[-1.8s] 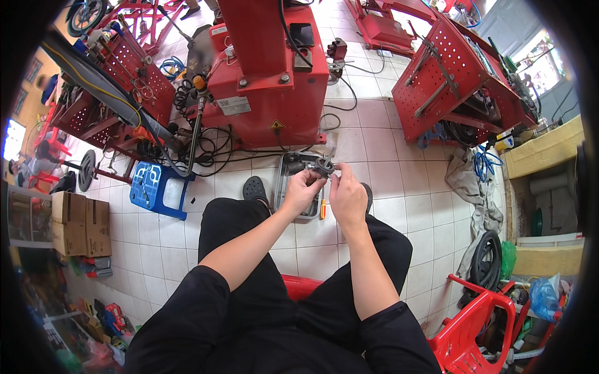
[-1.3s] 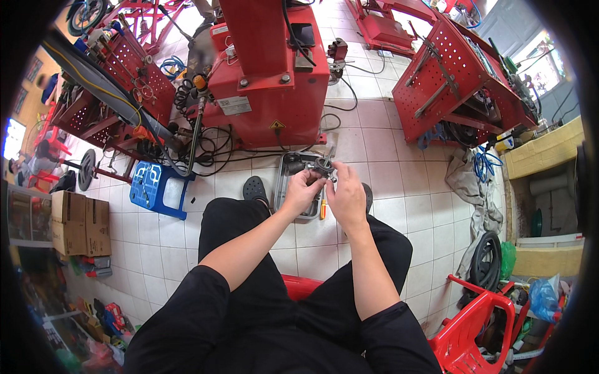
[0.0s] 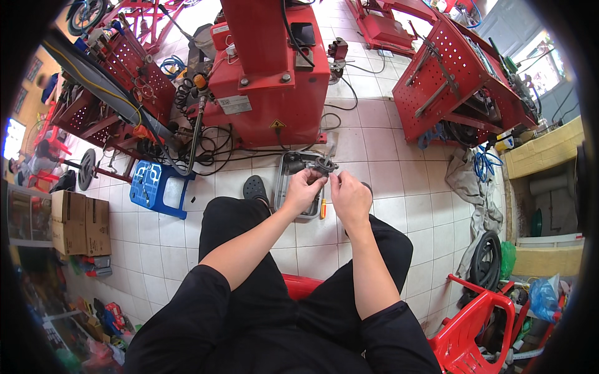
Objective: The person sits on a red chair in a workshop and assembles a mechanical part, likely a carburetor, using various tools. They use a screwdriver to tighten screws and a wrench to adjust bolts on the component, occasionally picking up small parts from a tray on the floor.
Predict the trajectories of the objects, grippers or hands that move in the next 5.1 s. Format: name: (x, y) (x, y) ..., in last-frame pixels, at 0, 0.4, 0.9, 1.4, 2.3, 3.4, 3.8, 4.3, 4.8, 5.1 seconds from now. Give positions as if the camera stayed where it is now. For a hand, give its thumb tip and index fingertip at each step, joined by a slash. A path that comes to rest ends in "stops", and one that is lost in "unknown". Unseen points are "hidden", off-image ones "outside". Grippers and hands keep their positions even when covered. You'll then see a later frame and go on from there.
right hand: (332, 180)/(341, 180) (332, 181)/(341, 182) (331, 178)/(340, 182) (331, 180)/(341, 179) (331, 179)/(341, 179) (334, 175)/(340, 160) (333, 181)/(340, 165) (334, 180)/(341, 164) (333, 176)/(342, 159) (335, 177)/(343, 159)

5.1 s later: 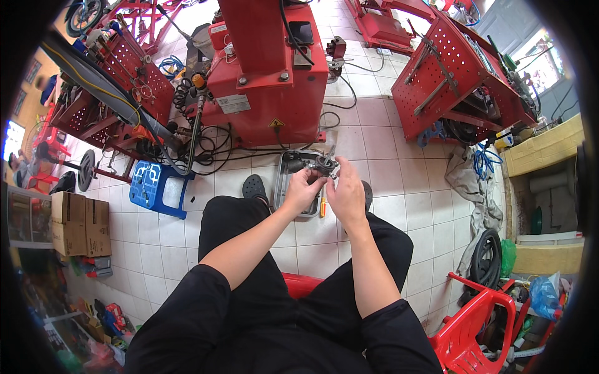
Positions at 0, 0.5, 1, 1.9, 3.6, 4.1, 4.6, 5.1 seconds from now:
metal puller and gear assembly: (323, 166) (322, 166) (323, 166) (323, 167) (320, 177) (317, 178) (318, 176) (320, 170)
left hand: (324, 179)/(323, 178) (324, 179)/(323, 178) (324, 179)/(323, 177) (324, 180)/(322, 178) (324, 186)/(312, 178) (322, 188)/(308, 176) (323, 187)/(309, 173) (323, 184)/(314, 158)
right hand: (333, 175)/(341, 157) (332, 177)/(341, 161) (333, 174)/(340, 159) (333, 177)/(342, 163) (333, 178)/(337, 169) (330, 180)/(335, 182) (332, 176)/(334, 184) (334, 173)/(331, 185)

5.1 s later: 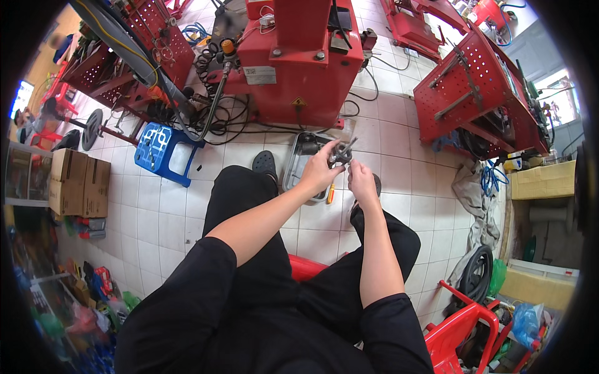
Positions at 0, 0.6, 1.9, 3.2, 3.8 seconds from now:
left hand: (342, 169)/(336, 142) (343, 160)/(337, 134) (344, 162)/(337, 136) (347, 164)/(348, 137) (348, 163)/(344, 135)
right hand: (353, 160)/(348, 172) (352, 161)/(356, 162) (352, 162)/(357, 161) (365, 159)/(357, 169) (362, 159)/(357, 166)

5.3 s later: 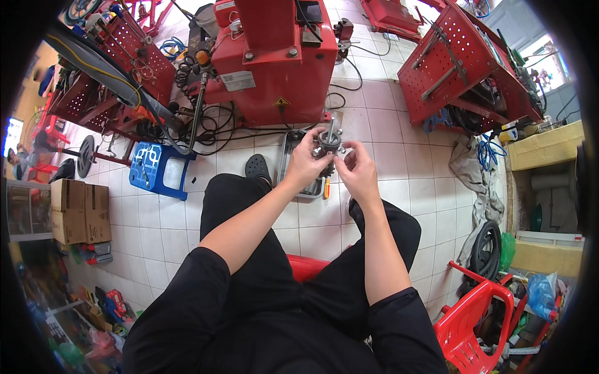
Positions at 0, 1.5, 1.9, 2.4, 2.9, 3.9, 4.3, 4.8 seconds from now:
metal puller and gear assembly: (328, 146) (323, 151) (332, 158) (337, 150) (338, 150) (330, 155) (332, 155) (338, 155)
left hand: (332, 156)/(326, 131) (331, 152)/(321, 133) (329, 151)/(323, 137) (324, 145)/(324, 148) (324, 146)/(323, 147) (317, 144)/(319, 160) (318, 144)/(315, 153) (336, 157)/(334, 161)
right hand: (337, 159)/(345, 150) (340, 153)/(349, 152) (323, 168)/(325, 162) (335, 168)/(351, 153) (338, 167)/(354, 151) (333, 174)/(350, 161) (331, 172)/(349, 161) (329, 169)/(348, 162)

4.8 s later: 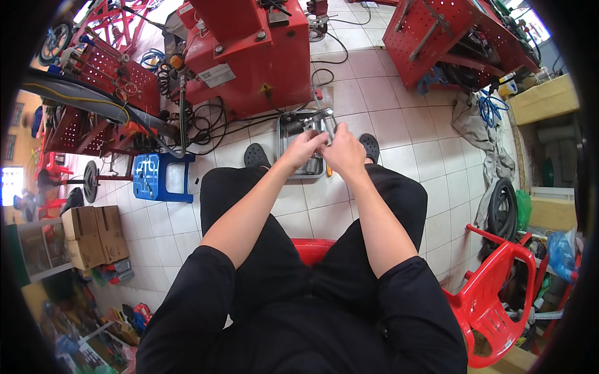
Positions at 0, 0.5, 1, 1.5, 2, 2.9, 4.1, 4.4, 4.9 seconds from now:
metal puller and gear assembly: (328, 129) (307, 131) (266, 104) (263, 119) (243, 104) (241, 97) (243, 102) (244, 99) (279, 117)
small metal bolt: hidden hidden (291, 158) (291, 158) (291, 158) hidden hidden (283, 156) (328, 93)
left hand: (325, 131)/(325, 136) (319, 129)/(316, 127) (276, 94)/(278, 97) (272, 109)/(277, 110) (235, 98)/(247, 107) (239, 91)/(248, 101) (247, 101)/(258, 102) (248, 99)/(253, 104) (294, 116)/(288, 114)
right hand: (321, 145)/(340, 135) (314, 153)/(321, 142) (337, 129)/(344, 145) (308, 161)/(310, 159) (299, 159)/(301, 157) (290, 157)/(290, 157) (293, 159)/(295, 160) (284, 159)/(288, 161) (327, 87)/(325, 96)

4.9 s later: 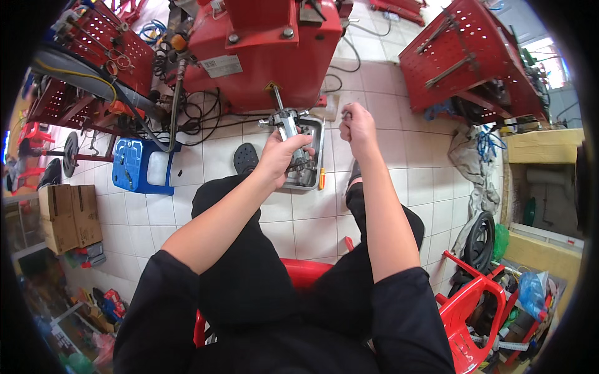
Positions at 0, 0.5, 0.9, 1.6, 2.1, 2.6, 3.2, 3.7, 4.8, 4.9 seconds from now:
metal puller and gear assembly: (290, 134) (316, 171) (315, 160) (308, 163) (299, 161) (298, 160) (303, 161) (304, 160) (300, 160) (297, 159)
small metal bolt: (346, 115) (356, 182) (345, 170) (339, 174) (329, 160) stops
left hand: (308, 137)/(300, 131) (336, 193)/(326, 169) (327, 182)/(322, 158) (327, 175)/(324, 166) (313, 160)/(306, 153) (313, 158)/(310, 157) (318, 163)/(313, 158) (323, 169)/(315, 158) (318, 161)/(313, 158) (316, 159)/(311, 156)
right hand: (346, 108)/(342, 116) (367, 171)/(359, 172) (351, 160)/(342, 161) (347, 158)/(340, 162) (333, 162)/(328, 157) (329, 165)/(326, 157) (330, 165)/(330, 168) (339, 158)/(334, 179) (346, 156)/(338, 177) (341, 156)/(334, 175)

